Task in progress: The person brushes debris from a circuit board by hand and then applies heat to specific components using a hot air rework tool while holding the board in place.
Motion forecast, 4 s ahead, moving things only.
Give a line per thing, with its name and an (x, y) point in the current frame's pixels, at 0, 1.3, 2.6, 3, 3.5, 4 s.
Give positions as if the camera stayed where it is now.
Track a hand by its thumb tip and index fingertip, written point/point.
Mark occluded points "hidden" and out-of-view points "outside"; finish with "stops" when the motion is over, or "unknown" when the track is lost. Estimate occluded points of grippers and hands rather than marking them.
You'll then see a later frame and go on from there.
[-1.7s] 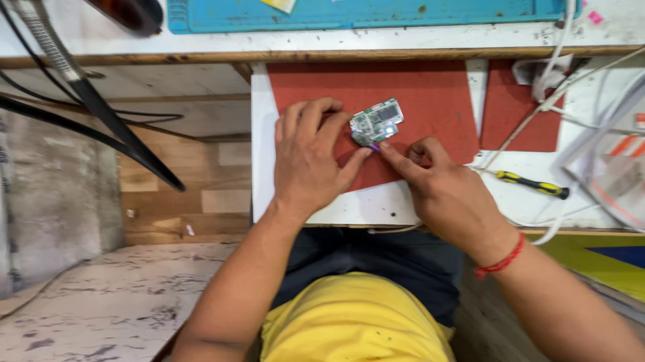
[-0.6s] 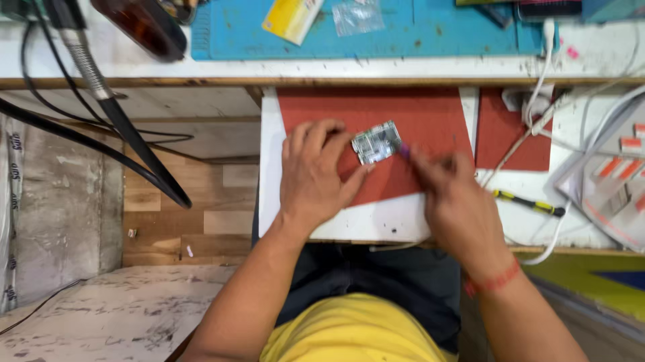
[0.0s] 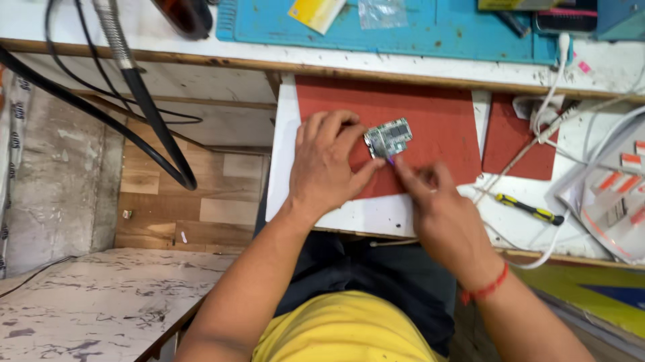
purple toothbrush: (392, 160) (394, 151) (395, 144) (391, 153) (402, 143) (399, 140)
left hand: (380, 165)/(365, 130) (379, 167)/(365, 126) (379, 166)/(365, 133) (382, 264)/(384, 259) (370, 272)/(380, 265) (344, 313)/(359, 302)
right hand: (420, 199)/(397, 161) (424, 182)/(395, 148) (422, 178)/(404, 143) (424, 185)/(398, 151) (422, 169)/(408, 142) (427, 173)/(404, 140)

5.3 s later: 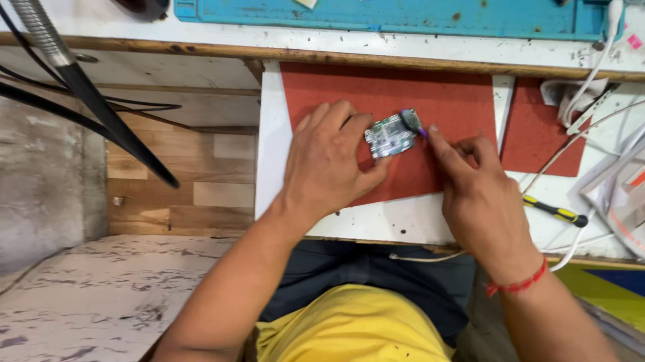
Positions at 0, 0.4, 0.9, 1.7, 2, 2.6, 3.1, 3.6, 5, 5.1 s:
small green circuit board: (390, 136) (394, 141) (395, 136) (394, 143) (391, 146) (391, 144) (393, 153) (398, 149) (403, 153) (405, 146)
purple toothbrush: (422, 132) (396, 157) (392, 154) (414, 147) (401, 136) (414, 143) (411, 159) (434, 146) (423, 143) (399, 152)
left hand: (381, 167)/(370, 129) (381, 171)/(372, 131) (386, 163)/(366, 120) (379, 169)/(366, 130) (379, 171)/(365, 130) (378, 169)/(364, 131) (381, 181)/(369, 146) (383, 181)/(370, 145) (394, 185)/(378, 144) (392, 178)/(379, 136)
right hand: (459, 174)/(433, 128) (436, 209)/(403, 159) (434, 203)/(404, 159) (448, 180)/(419, 141) (443, 177)/(412, 136) (449, 187)/(426, 139) (430, 201)/(423, 162) (460, 192)/(443, 149) (455, 181)/(433, 146) (442, 197)/(410, 157)

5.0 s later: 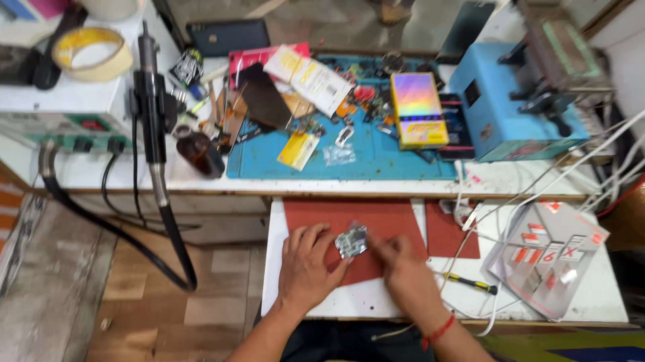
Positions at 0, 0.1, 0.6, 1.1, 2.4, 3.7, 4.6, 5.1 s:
small green circuit board: (352, 241) (352, 237) (350, 235) (348, 233) stops
purple toothbrush: (364, 234) (351, 242) (355, 247) (364, 234) (351, 245) (347, 239) (362, 243) (362, 234)
left hand: (348, 263)/(334, 237) (346, 259)/(334, 232) (346, 255)/(333, 231) (344, 258)/(332, 234) (344, 253)/(331, 229) stops
right hand: (389, 257)/(370, 235) (384, 270)/(358, 244) (387, 275)/(359, 245) (393, 264)/(371, 237) (385, 273)/(357, 244) (381, 259)/(351, 239) (391, 273)/(368, 243) (391, 264)/(369, 231)

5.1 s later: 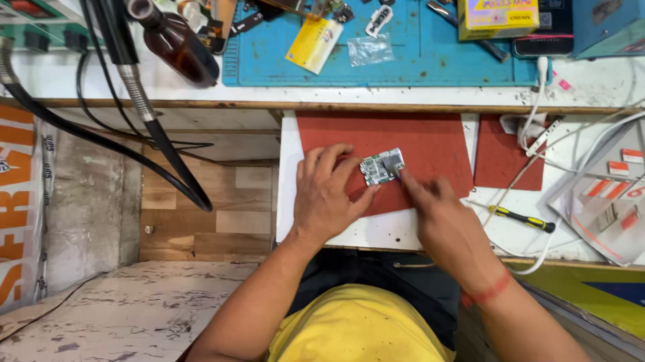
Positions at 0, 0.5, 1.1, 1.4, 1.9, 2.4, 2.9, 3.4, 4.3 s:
small green circuit board: (382, 167) (383, 170) (383, 181) (385, 187) (385, 187) (385, 187) (385, 187) (384, 183) (379, 172)
purple toothbrush: (397, 172) (394, 155) (442, 148) (490, 134) (509, 161) stops
black hot air gun with hose: (115, 30) (115, 30) (115, 30) (115, 30) (156, 78) (364, 192) (292, 215) (303, 215) (320, 198)
left hand: (373, 190)/(359, 162) (374, 188)/(359, 161) (374, 200)/(359, 166) (155, 82)/(97, 62) (178, 104)/(169, 74) (336, 244)/(314, 234) (297, 186)/(313, 179) (294, 192)/(304, 187) (320, 197)/(321, 185)
right hand: (430, 209)/(406, 168) (424, 195)/(408, 155) (455, 178)/(455, 151) (465, 166)/(483, 145) (437, 180)/(459, 153) (372, 189)/(371, 172) (399, 203)/(388, 160) (404, 191)/(392, 160) (405, 184)/(393, 158)

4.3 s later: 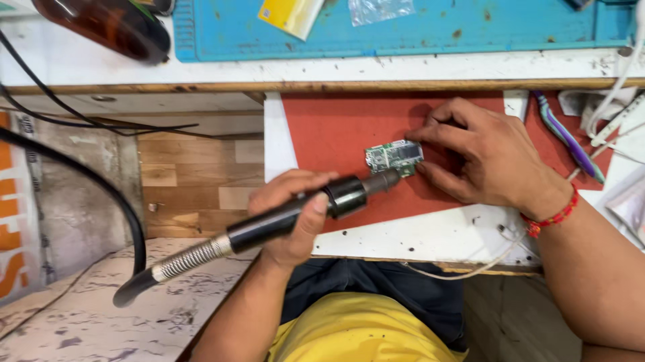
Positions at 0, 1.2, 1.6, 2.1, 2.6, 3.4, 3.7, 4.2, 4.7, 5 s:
black hot air gun with hose: (307, 211) (308, 225) (287, 223) (286, 232) (280, 231) (288, 233) (295, 238) (285, 229) (290, 231) (276, 219)
left hand: (318, 192)/(320, 175) (308, 180)/(315, 171) (308, 178)/(317, 172) (313, 186)/(319, 173) (316, 189)/(320, 174) (317, 187)/(322, 171) (320, 190)/(323, 173) (313, 185)/(314, 167) (317, 188)/(317, 172) (307, 179)/(314, 166)
right hand: (427, 167)/(413, 135) (421, 166)/(413, 136) (420, 166)/(410, 138) (420, 163)/(410, 135) (421, 163)/(410, 133) (419, 163)/(409, 133) (418, 163)/(408, 132) stops

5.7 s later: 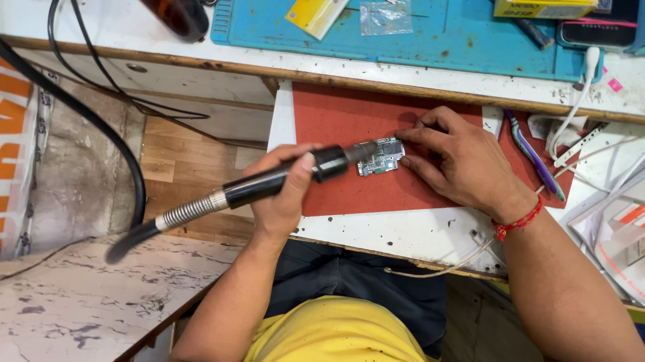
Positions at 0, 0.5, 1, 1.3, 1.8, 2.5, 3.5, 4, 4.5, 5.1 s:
black hot air gun with hose: (294, 173) (288, 169) (294, 175) (314, 191) (317, 119) (315, 138) (307, 142) (302, 141) (302, 141) (301, 136)
left hand: (315, 164)/(319, 153) (307, 159)/(311, 149) (308, 162)/(313, 150) (339, 174)/(338, 159) (365, 104)/(378, 116) (358, 122)/(366, 128) (348, 134)/(361, 133) (344, 129)/(356, 132) (348, 128)/(359, 127) (345, 119)/(356, 120)
right hand: (406, 162)/(400, 136) (406, 164)/(400, 137) (406, 163)/(401, 135) (379, 203)/(387, 139) (396, 176)/(412, 126) (412, 164)/(402, 134) stops

